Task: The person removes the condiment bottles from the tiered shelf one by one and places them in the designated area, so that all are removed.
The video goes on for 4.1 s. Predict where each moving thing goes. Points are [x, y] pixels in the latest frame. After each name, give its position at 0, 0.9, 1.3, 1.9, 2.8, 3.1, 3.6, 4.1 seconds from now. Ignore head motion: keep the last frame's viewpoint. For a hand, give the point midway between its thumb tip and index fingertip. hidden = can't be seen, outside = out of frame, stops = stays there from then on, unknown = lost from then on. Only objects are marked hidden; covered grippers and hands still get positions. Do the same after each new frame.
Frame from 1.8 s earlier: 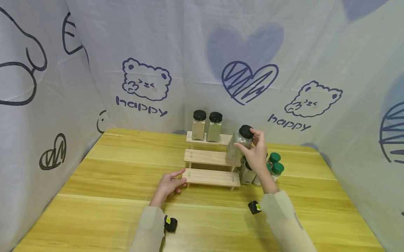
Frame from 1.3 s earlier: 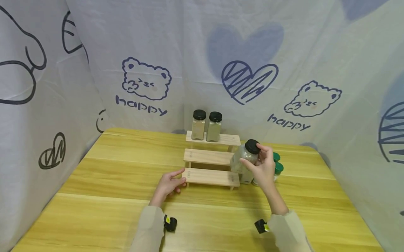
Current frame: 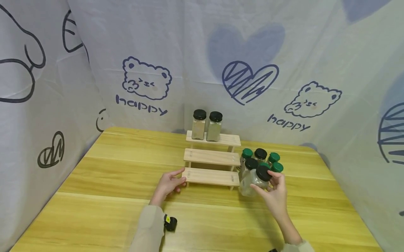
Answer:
black-lidded glass jar of grey-brown spice: [254, 181] [252, 185] [251, 185] [250, 185] [248, 188] stops
right hand: [256, 176] [252, 177] [250, 178] [249, 178] [251, 172] [248, 170] [238, 162] [232, 153]

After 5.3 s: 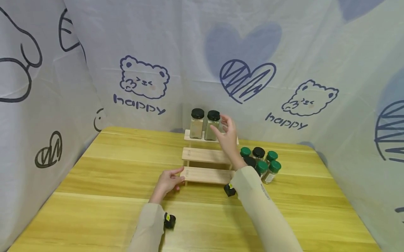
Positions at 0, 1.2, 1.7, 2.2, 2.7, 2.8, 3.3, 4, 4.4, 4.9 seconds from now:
black-lidded glass jar of pale green spice: [212, 125] [212, 126] [213, 128] [214, 129] [217, 137] [219, 140] [222, 146] [226, 159] [229, 168] [237, 178]
right hand: [213, 120] [209, 121] [210, 123] [212, 123] [216, 130] [218, 131] [222, 139] [226, 153] [230, 161] [238, 171]

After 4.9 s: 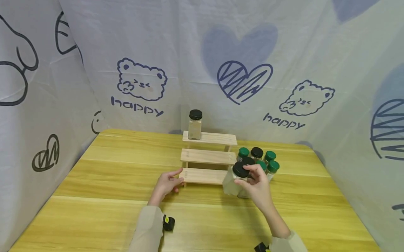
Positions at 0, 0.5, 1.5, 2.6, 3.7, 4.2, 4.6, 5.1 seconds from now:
black-lidded glass jar of pale green spice: [235, 178] [243, 189] [267, 193] [264, 184] stops
right hand: [236, 172] [245, 182] [268, 187] [262, 177] [261, 178] [264, 176] [271, 179] [267, 182]

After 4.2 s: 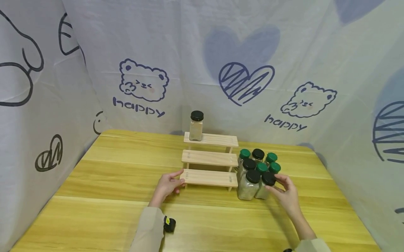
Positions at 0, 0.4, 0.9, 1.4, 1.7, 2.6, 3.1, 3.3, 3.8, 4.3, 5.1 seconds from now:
right hand: [266, 178] [272, 180] [268, 183] [256, 185] [248, 184] [228, 169] [218, 158] [216, 153] [210, 134] [202, 122] [195, 119]

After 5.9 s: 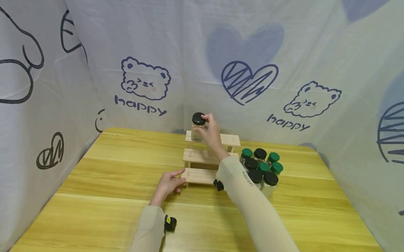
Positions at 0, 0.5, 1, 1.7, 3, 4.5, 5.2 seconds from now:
black-lidded glass jar of beige spice: [198, 127] [200, 129] [205, 133] [215, 148] [230, 183] [269, 200] [289, 194]
right hand: [197, 122] [199, 124] [205, 128] [215, 143] [232, 178] [271, 193] [289, 188]

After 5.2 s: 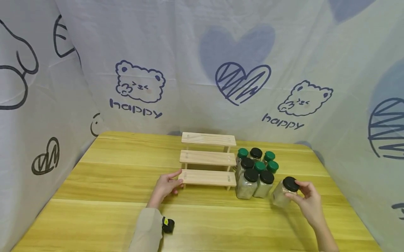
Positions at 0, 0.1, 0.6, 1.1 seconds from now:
black-lidded glass jar of beige spice: [285, 192] [284, 190] [281, 183] hidden
right hand: [285, 185] [285, 183] [280, 178] unknown

